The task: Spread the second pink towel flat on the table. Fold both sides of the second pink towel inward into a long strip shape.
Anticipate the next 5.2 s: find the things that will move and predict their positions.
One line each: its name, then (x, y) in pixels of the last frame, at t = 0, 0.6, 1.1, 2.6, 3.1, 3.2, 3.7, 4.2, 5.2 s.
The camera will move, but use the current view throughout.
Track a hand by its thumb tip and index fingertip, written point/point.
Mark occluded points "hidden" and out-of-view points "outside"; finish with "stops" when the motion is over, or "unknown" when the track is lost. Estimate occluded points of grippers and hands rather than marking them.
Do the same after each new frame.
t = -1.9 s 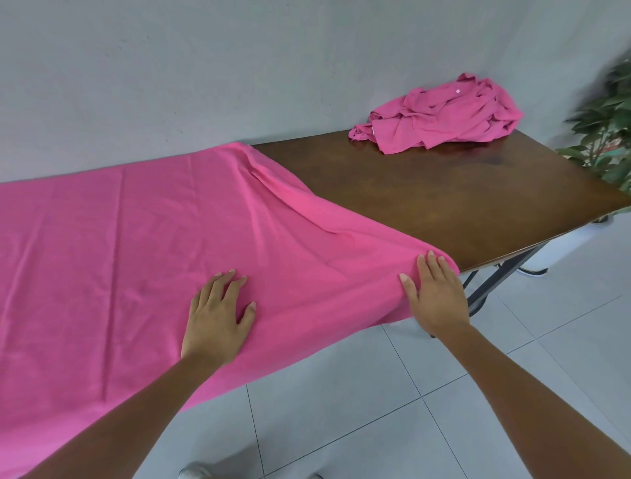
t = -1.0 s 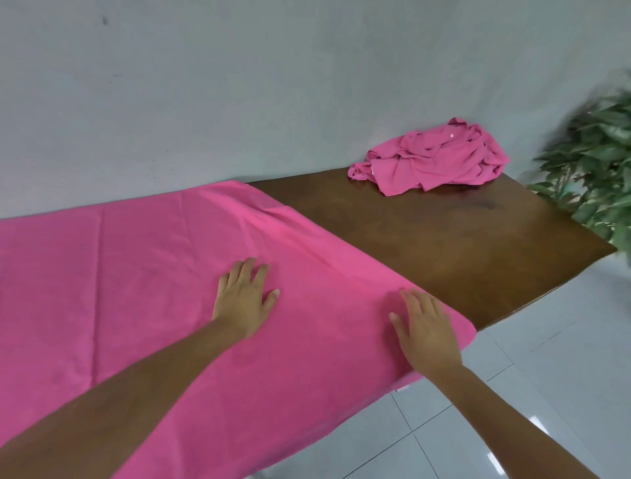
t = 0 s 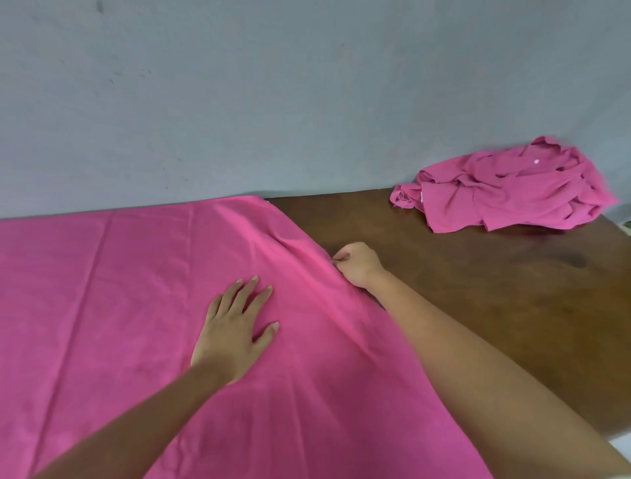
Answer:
pink towel with hanging loop: (163, 341) (170, 339) (166, 342) (159, 339) (164, 329) (167, 330) (173, 321) (181, 317) (181, 317)
left hand: (274, 321)/(267, 286) (275, 321)/(267, 287) (275, 320)/(267, 285) (275, 319)/(268, 284) (275, 319)/(268, 283) (275, 319)/(269, 283) (274, 320)/(267, 287) (273, 321)/(264, 289) (376, 326)/(377, 298)
right hand: (334, 261)/(330, 263) (361, 199)/(362, 203) (354, 253)/(354, 258) (349, 260)/(361, 259) (352, 223)/(368, 206) (353, 219)/(369, 202) (360, 225)/(373, 207) (424, 346)/(434, 317) (483, 427)/(496, 388)

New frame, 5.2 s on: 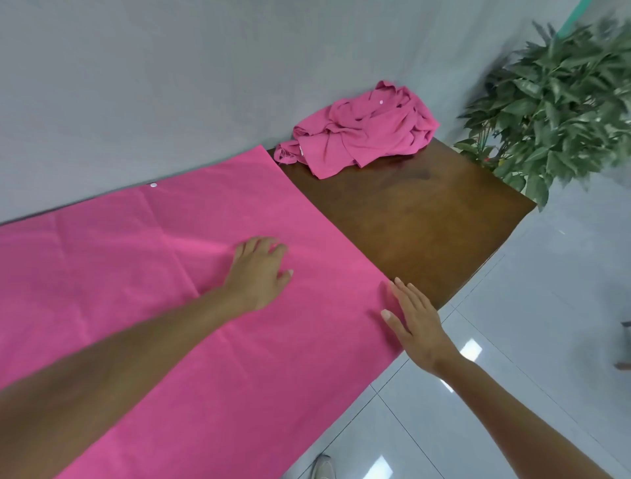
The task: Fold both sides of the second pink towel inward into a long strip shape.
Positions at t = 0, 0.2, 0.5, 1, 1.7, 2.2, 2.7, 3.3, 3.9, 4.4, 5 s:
pink towel with hanging loop: (148, 291) (148, 291) (242, 335) (274, 318) (237, 321) (134, 377) outside outside outside outside hidden
left hand: (290, 269)/(285, 245) (319, 246)/(319, 234) (316, 225)/(324, 221) (305, 218)/(324, 222) (285, 218)/(290, 223) (218, 256)/(210, 259) (145, 286)/(132, 292) outside outside unknown
right hand: (386, 309)/(391, 280) (408, 306)/(410, 295) (414, 309)/(419, 307) (414, 308)/(420, 314) (411, 327)/(409, 325) (398, 381)/(394, 392) (377, 441)/(365, 455) outside unknown

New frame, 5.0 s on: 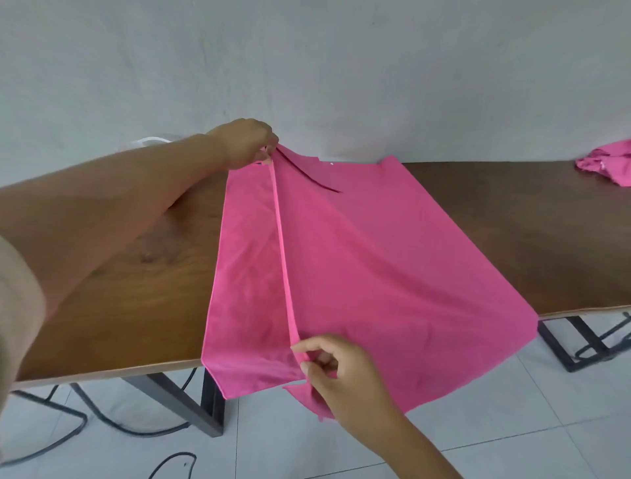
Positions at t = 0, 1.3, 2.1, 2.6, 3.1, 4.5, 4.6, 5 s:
pink towel with hanging loop: (350, 277) (329, 258) (340, 245) (334, 238) (333, 215) (310, 220) (311, 219) (317, 219)
left hand: (263, 160)/(262, 157) (228, 224)/(232, 221) (302, 221)/(305, 214) (308, 217)/(304, 222) (303, 189)/(298, 181) (231, 168)/(228, 172) (231, 167)/(228, 173) (233, 171)/(232, 168)
right hand: (309, 366)/(291, 356) (277, 327)/(261, 312) (367, 233)/(356, 227) (359, 216)/(349, 212) (333, 187)/(324, 171) (315, 171)/(321, 170) (323, 170)/(330, 170) (356, 165)/(357, 163)

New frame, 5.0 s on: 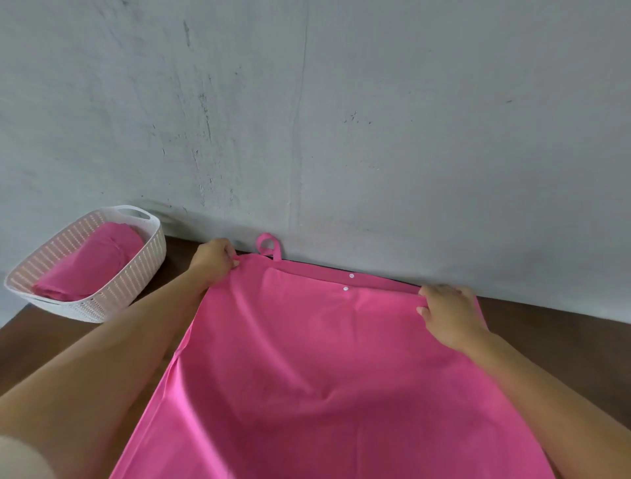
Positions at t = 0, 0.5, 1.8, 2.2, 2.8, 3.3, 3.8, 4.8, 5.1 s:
pink towel with hanging loop: (330, 380) (324, 409) (345, 425) (348, 463) outside outside outside hidden hidden
left hand: (235, 265)/(232, 261) (229, 260)/(224, 267) (207, 259)/(214, 256) (170, 274)/(173, 274) (143, 343)/(139, 343) outside outside unknown
right hand: (418, 302)/(420, 294) (416, 378)/(426, 389) (545, 334)/(523, 325) (609, 366)/(590, 377) outside outside outside unknown

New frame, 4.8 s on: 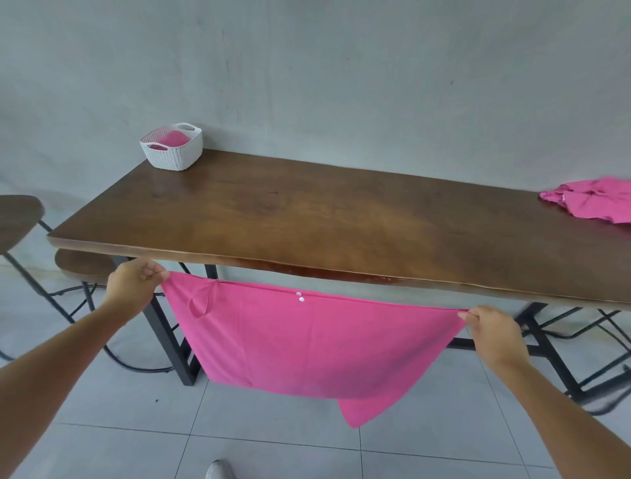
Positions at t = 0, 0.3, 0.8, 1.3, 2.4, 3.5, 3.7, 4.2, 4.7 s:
pink towel with hanging loop: (311, 341) (312, 360) (306, 342) (307, 303) (317, 283) (326, 234) (326, 232) (325, 236) (316, 241)
left hand: (167, 273)/(164, 278) (167, 272)/(165, 276) (175, 247)/(172, 242) (189, 229)/(196, 232) (225, 192)/(229, 194) (254, 156)/(254, 159) (255, 155)/(253, 157) (265, 153)/(258, 150) (325, 182)/(320, 180)
right hand: (467, 314)/(474, 333) (468, 315)/(466, 327) (452, 288)/(455, 285) (434, 259)/(432, 266) (416, 221)/(418, 221) (405, 179)/(411, 179) (404, 176)/(410, 177) (399, 171)/(405, 172) (394, 186)/(405, 184)

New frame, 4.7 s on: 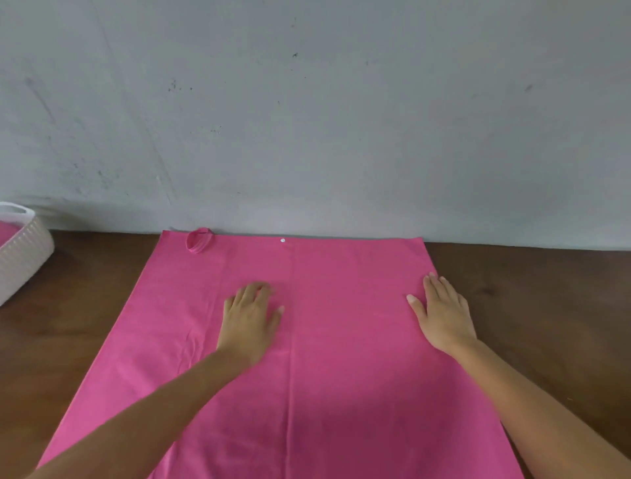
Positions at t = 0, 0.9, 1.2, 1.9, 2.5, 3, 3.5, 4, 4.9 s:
pink towel with hanging loop: (291, 370) (291, 370) (291, 370) (291, 370) (304, 382) (314, 403) (332, 431) (332, 431) (359, 456)
left hand: (279, 308)/(271, 296) (331, 357)/(326, 321) (331, 358)/(325, 323) outside outside outside outside outside (460, 355)/(468, 363)
right hand: (412, 294)/(429, 277) outside outside outside outside outside outside outside outside

